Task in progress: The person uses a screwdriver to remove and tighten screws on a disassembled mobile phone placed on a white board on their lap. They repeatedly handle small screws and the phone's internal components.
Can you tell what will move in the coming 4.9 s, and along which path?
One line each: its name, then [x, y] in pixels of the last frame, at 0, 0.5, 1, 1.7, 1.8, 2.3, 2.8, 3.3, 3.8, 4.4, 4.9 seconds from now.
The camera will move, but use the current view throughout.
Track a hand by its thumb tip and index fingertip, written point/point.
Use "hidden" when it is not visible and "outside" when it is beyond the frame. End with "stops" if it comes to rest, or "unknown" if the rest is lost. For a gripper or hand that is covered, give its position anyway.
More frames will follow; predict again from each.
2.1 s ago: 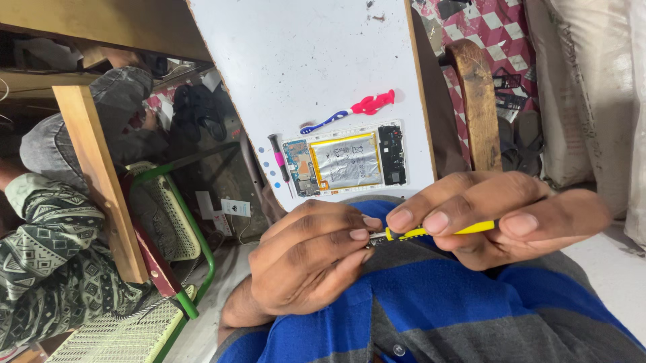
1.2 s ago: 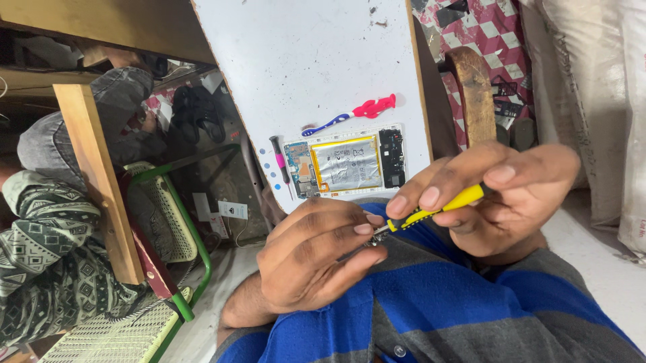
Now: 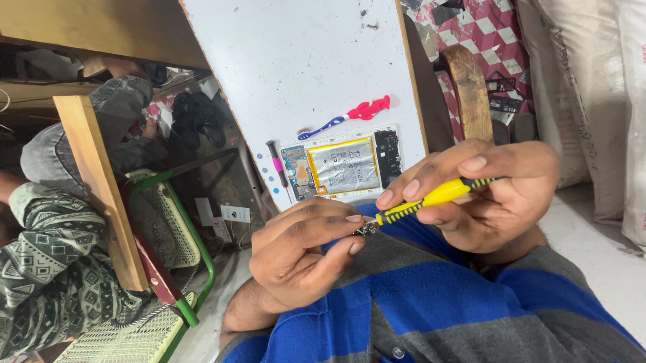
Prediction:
cluster of tiny screws: [367, 229] [373, 231] [371, 229] [370, 216] [367, 212] [364, 214] [367, 220] [370, 223] [374, 221] [370, 208] [370, 202]
left hand: [360, 235]/[349, 221] [366, 242]/[355, 229] [362, 235]/[353, 222] [370, 228]/[353, 214] [369, 222]/[356, 219] [366, 219]/[350, 219] [376, 237]/[346, 223] [373, 233]/[352, 225] [377, 230]/[358, 223] [369, 219]/[363, 222] [374, 211]/[366, 216]
right hand: [432, 208]/[468, 147] [443, 216]/[477, 160] [435, 209]/[460, 152] [430, 206]/[461, 161] [428, 210]/[454, 164] [423, 216]/[448, 170] [429, 214]/[460, 169] [432, 212]/[464, 166] [433, 202]/[463, 151] [425, 211]/[455, 167] [413, 215]/[448, 177]

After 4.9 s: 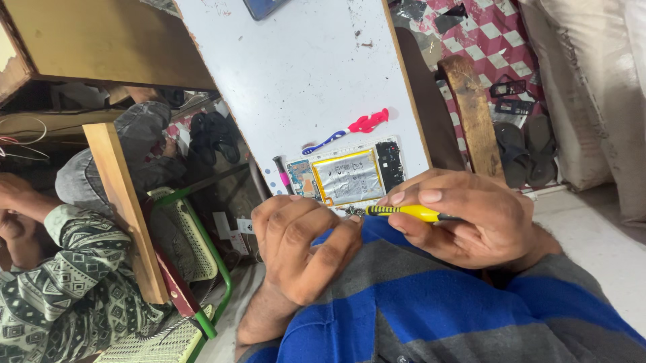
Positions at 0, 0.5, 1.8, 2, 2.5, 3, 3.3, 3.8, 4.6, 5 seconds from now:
yellow and black screwdriver: [406, 212] [408, 212] [418, 199] [421, 199] [419, 198] [412, 195] [406, 194] [407, 183] [422, 247] [420, 242]
cluster of tiny screws: [356, 212] [357, 218] [362, 221] [365, 221] [363, 218] [357, 210] [356, 209] [350, 203] [358, 244] [361, 241]
left hand: [363, 221]/[352, 225] [361, 221]/[348, 222] [365, 235]/[349, 230] [363, 234]/[347, 228] [364, 228]/[352, 230] [362, 222]/[356, 220] [362, 225]/[349, 219] [335, 223]/[319, 226] [304, 234]/[304, 231] [303, 233]/[296, 230]
right hand: [400, 224]/[426, 187] [399, 225]/[424, 184] [411, 202]/[439, 156] [416, 198]/[444, 152] [411, 201]/[436, 157] [400, 199]/[428, 157] [395, 197]/[424, 153] [403, 186]/[427, 139] [479, 222]/[415, 236] [438, 236]/[408, 231]

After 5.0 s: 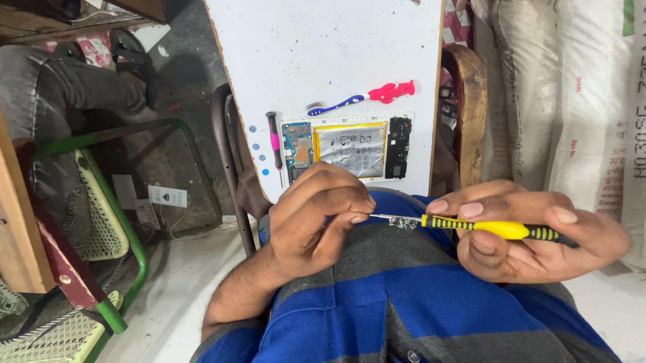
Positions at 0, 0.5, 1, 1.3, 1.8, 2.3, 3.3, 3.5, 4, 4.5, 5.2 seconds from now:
yellow and black screwdriver: [482, 227] [487, 223] [480, 200] [483, 196] [483, 193] [469, 161] [462, 173] [460, 170] [450, 169] stops
cluster of tiny screws: [404, 222] [408, 219] [406, 204] [412, 201] [412, 200] [427, 157] [430, 163] [428, 162] [423, 160] stops
left hand: [365, 207]/[363, 203] [374, 207]/[367, 200] [380, 200]/[370, 193] [389, 200]/[379, 192] [403, 223]/[393, 182] [354, 168]/[354, 141] [388, 174]/[401, 145] [389, 174]/[402, 145] [389, 175]/[397, 147] stops
right hand: [507, 222]/[466, 215] [489, 221]/[563, 202] [481, 201]/[541, 171] [481, 197]/[535, 165] [484, 198]/[533, 162] [466, 161]/[508, 138] [461, 173]/[495, 153] [455, 170]/[488, 152] [445, 166]/[474, 151] [443, 164]/[471, 150] [441, 164]/[466, 149]

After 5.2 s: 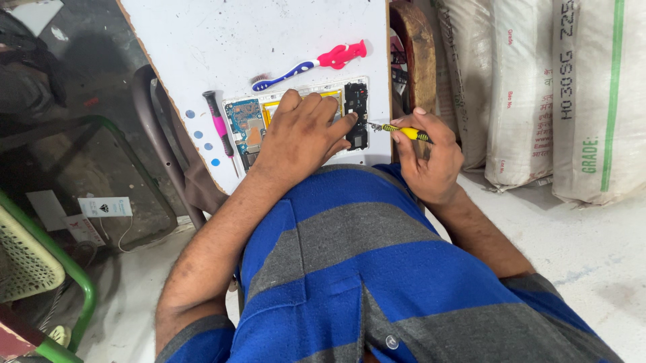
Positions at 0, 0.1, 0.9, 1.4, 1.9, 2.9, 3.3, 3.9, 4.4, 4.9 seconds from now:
yellow and black screwdriver: [404, 131] [402, 131] [401, 128] [400, 127] [389, 133] [393, 136] [398, 133] [389, 132] [395, 129] [389, 131]
right hand: [398, 130]/[420, 110] [394, 136]/[420, 111] [384, 131]/[412, 115] [388, 135]/[413, 120] [390, 138]/[386, 137] [377, 130]/[398, 121] [377, 129]/[401, 121] [386, 133]/[390, 125] [385, 132]/[405, 121] [383, 137]/[392, 124]

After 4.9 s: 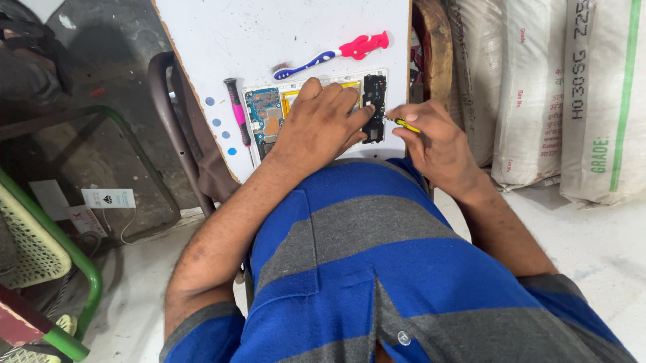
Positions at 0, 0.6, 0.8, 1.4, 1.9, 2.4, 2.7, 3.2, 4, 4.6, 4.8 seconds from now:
yellow and black screwdriver: [406, 124] [415, 122] [412, 123] [411, 125] [400, 127] [393, 122] [396, 123] [393, 123] [422, 130] [425, 142] [422, 155]
cluster of tiny screws: [391, 117] [389, 118] [389, 119] [387, 119] [385, 119] [386, 118] [390, 121] [388, 121] [392, 123] [389, 129] [382, 151]
left hand: [363, 141]/[368, 110] [361, 140]/[366, 110] [359, 140]/[365, 111] [358, 139]/[362, 111] [358, 138]/[358, 113] [357, 142]/[356, 118] [357, 142]/[356, 116] [358, 140]/[357, 116] [359, 139]/[365, 110] [369, 146]/[367, 95] [369, 162]/[365, 122]
right hand: [398, 130]/[411, 115] [396, 120]/[425, 107] [399, 127]/[424, 117] [406, 131]/[417, 119] [423, 147]/[415, 123] [415, 171]/[398, 124] [407, 142]/[413, 127] [415, 155]/[408, 134] [405, 131]/[415, 125] [408, 146]/[413, 123] [405, 162]/[401, 136]

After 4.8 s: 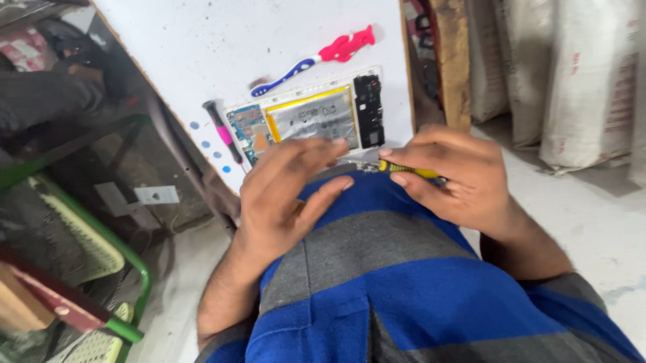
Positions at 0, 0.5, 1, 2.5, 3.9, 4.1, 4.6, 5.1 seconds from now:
yellow and black screwdriver: [414, 170] [416, 196] [428, 201] [424, 186] [423, 209] stops
cluster of tiny screws: [367, 167] [358, 204] [345, 222] [351, 209] stops
left hand: [349, 186]/[337, 146] [340, 206]/[331, 189] [324, 225]/[314, 216] [350, 222]/[327, 209] [346, 219]/[327, 207] [349, 215]/[330, 204] [346, 213]/[329, 205] [344, 226]/[324, 208]
right hand: [395, 177]/[388, 151] [394, 205]/[396, 171] [438, 213]/[463, 167] [424, 195]/[461, 153] [415, 208]/[453, 173] [419, 215]/[451, 184] [418, 211]/[449, 181] [416, 207]/[451, 180]

